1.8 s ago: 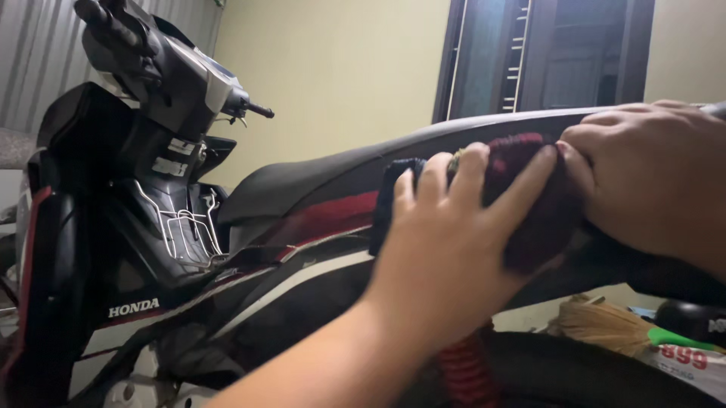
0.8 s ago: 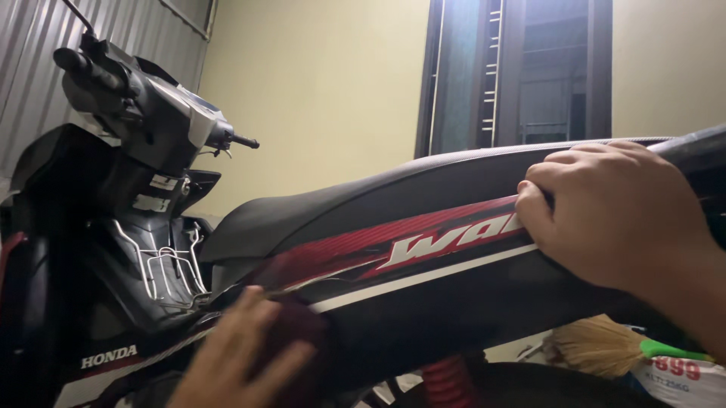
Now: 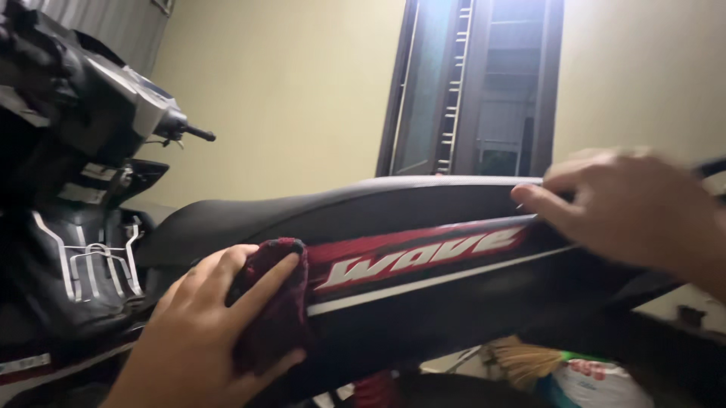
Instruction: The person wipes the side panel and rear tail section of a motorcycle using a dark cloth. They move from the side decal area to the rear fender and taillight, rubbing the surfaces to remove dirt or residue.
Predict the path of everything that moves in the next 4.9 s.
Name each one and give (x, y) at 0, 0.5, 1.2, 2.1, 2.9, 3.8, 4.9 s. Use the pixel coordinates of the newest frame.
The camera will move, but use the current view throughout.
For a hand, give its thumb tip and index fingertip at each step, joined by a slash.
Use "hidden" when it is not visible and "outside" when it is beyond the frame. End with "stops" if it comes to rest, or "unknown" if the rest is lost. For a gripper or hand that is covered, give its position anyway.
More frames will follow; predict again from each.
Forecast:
dark red and navy cloth: (263, 306) (444, 281) (470, 247) (477, 268) (470, 246) (354, 267) (432, 261)
left hand: (297, 357)/(292, 258) (458, 355)/(511, 262) (513, 303)/(516, 201) (498, 329)/(558, 263) (570, 307)/(519, 204) (389, 319)/(380, 221) (525, 303)/(480, 211)
right hand: (520, 191)/(543, 209) (529, 196)/(553, 223) (524, 184)/(535, 204) (521, 191)/(534, 209) (519, 189)/(532, 207) (527, 191)/(536, 201) (526, 190)/(530, 217)

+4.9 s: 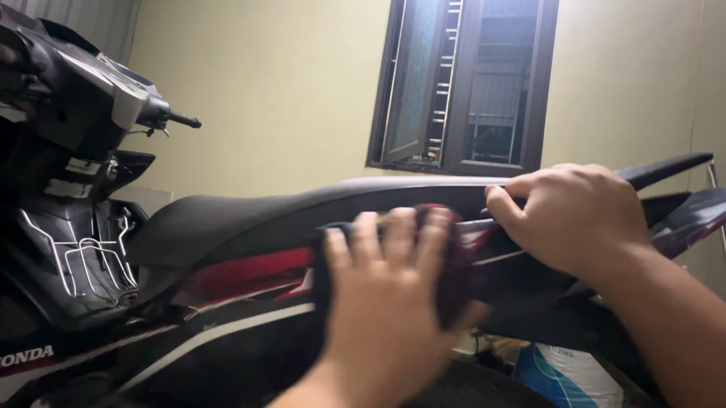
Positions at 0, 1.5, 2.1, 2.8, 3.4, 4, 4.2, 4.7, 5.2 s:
dark red and navy cloth: (395, 266) (438, 249) (421, 258) (402, 257) (363, 266) (272, 276) (414, 258) (272, 331) (362, 307)
left hand: (487, 308)/(444, 214) (490, 300)/(468, 209) (499, 284)/(472, 209) (474, 281)/(443, 208) (420, 291)/(398, 217) (313, 302)/(295, 228) (487, 309)/(476, 218) (263, 394)/(334, 383) (351, 372)/(427, 342)
right hand: (493, 190)/(500, 214) (489, 188)/(494, 200) (491, 194)/(496, 200) (490, 190)/(500, 205) (487, 189)/(495, 197) (496, 186)/(503, 199) (492, 190)/(507, 201) (497, 187)/(514, 208) (489, 192)/(505, 197)

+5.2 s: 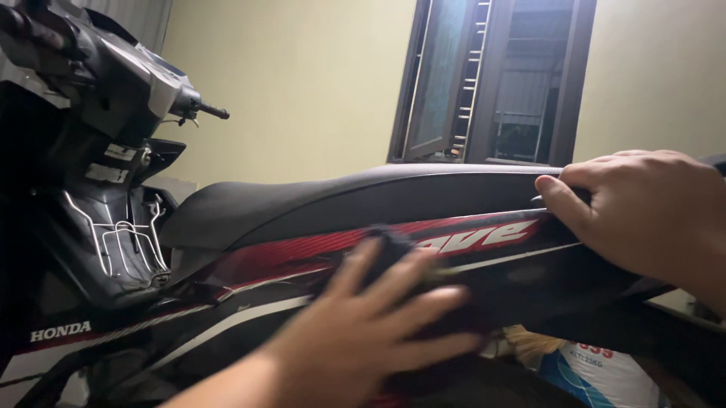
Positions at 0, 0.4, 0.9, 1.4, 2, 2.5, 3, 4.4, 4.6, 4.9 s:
dark red and navy cloth: (403, 300) (379, 266) (326, 279) (468, 244) (408, 257) (235, 292) (393, 276) (437, 321) (374, 330) (496, 324)
left hand: (390, 368)/(477, 342) (425, 313)/(427, 231) (352, 333)/(359, 242) (542, 282)/(520, 201) (498, 249)/(459, 201) (262, 308)/(229, 252) (424, 342)/(448, 242) (479, 378)/(530, 367) (425, 391)/(459, 371) (583, 355)/(602, 326)
right hand: (543, 183)/(558, 190) (549, 185)/(553, 201) (543, 186)/(549, 193) (541, 185)/(550, 193) (545, 182)/(551, 196) (552, 181)/(553, 195) (554, 186)/(559, 196) (561, 186)/(568, 192) (571, 178)/(573, 194) (563, 181)/(572, 196)

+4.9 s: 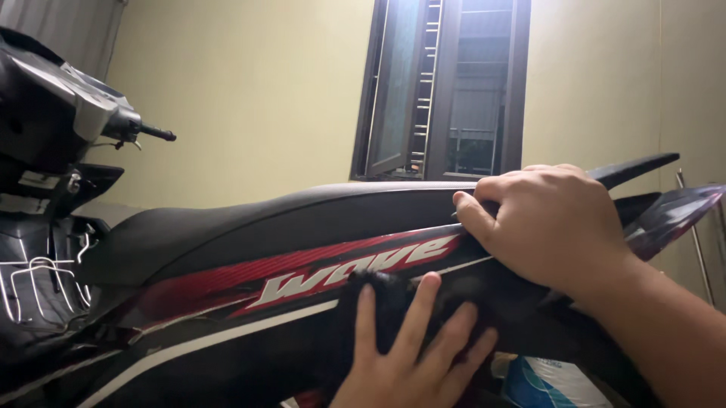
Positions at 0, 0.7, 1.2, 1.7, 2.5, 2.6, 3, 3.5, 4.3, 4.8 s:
dark red and navy cloth: (406, 334) (408, 310) (338, 335) (320, 342) (240, 361) (228, 339) (384, 268) (330, 266) (372, 272) (209, 298)
left hand: (479, 356)/(492, 327) (480, 361)/(509, 313) (405, 382)/(437, 361) (376, 401)/(408, 372) outside/(313, 403) (286, 382)/(321, 351) (436, 314)/(424, 229) (404, 276)/(382, 221) (451, 285)/(412, 215) (243, 318)/(223, 246)

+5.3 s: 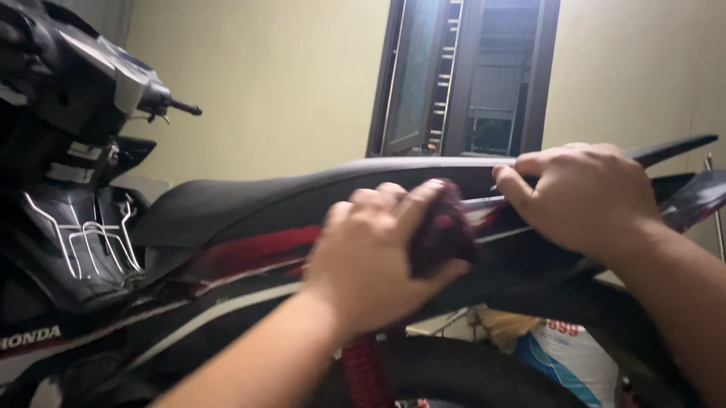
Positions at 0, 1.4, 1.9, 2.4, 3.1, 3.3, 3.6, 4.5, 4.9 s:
dark red and navy cloth: (422, 232) (403, 224) (390, 226) (381, 238) (365, 234) (354, 242) (466, 254) (394, 293) (502, 254)
left hand: (465, 267)/(438, 182) (441, 250)/(407, 187) (422, 251)/(397, 187) (402, 269)/(382, 184) (393, 263)/(374, 191) (415, 263)/(381, 188) (495, 298)/(549, 239) (440, 322)/(464, 306) (535, 320)/(602, 291)
right hand: (496, 169)/(507, 185) (512, 193)/(540, 168) (498, 198)/(529, 175) (489, 207)/(513, 175) (608, 141)/(596, 157) (607, 132)/(591, 170) (619, 124)/(598, 165) (643, 126)/(609, 169) (644, 120)/(611, 159)

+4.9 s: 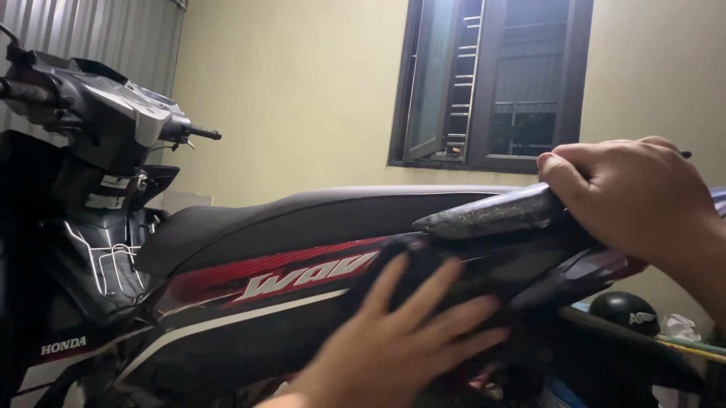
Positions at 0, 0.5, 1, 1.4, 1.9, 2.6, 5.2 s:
dark red and navy cloth: (417, 292) (459, 288) (389, 308) (333, 299) (394, 272) (387, 259) (303, 267)
left hand: (446, 359)/(506, 334) (487, 354)/(547, 318) (428, 360)/(466, 303) (327, 352)/(384, 294) (429, 325)/(456, 241) (440, 295)/(412, 211) (334, 292)/(303, 225)
right hand: (557, 155)/(545, 190) (550, 158)/(541, 198) (557, 156)/(553, 197) (545, 142)/(554, 190) stops

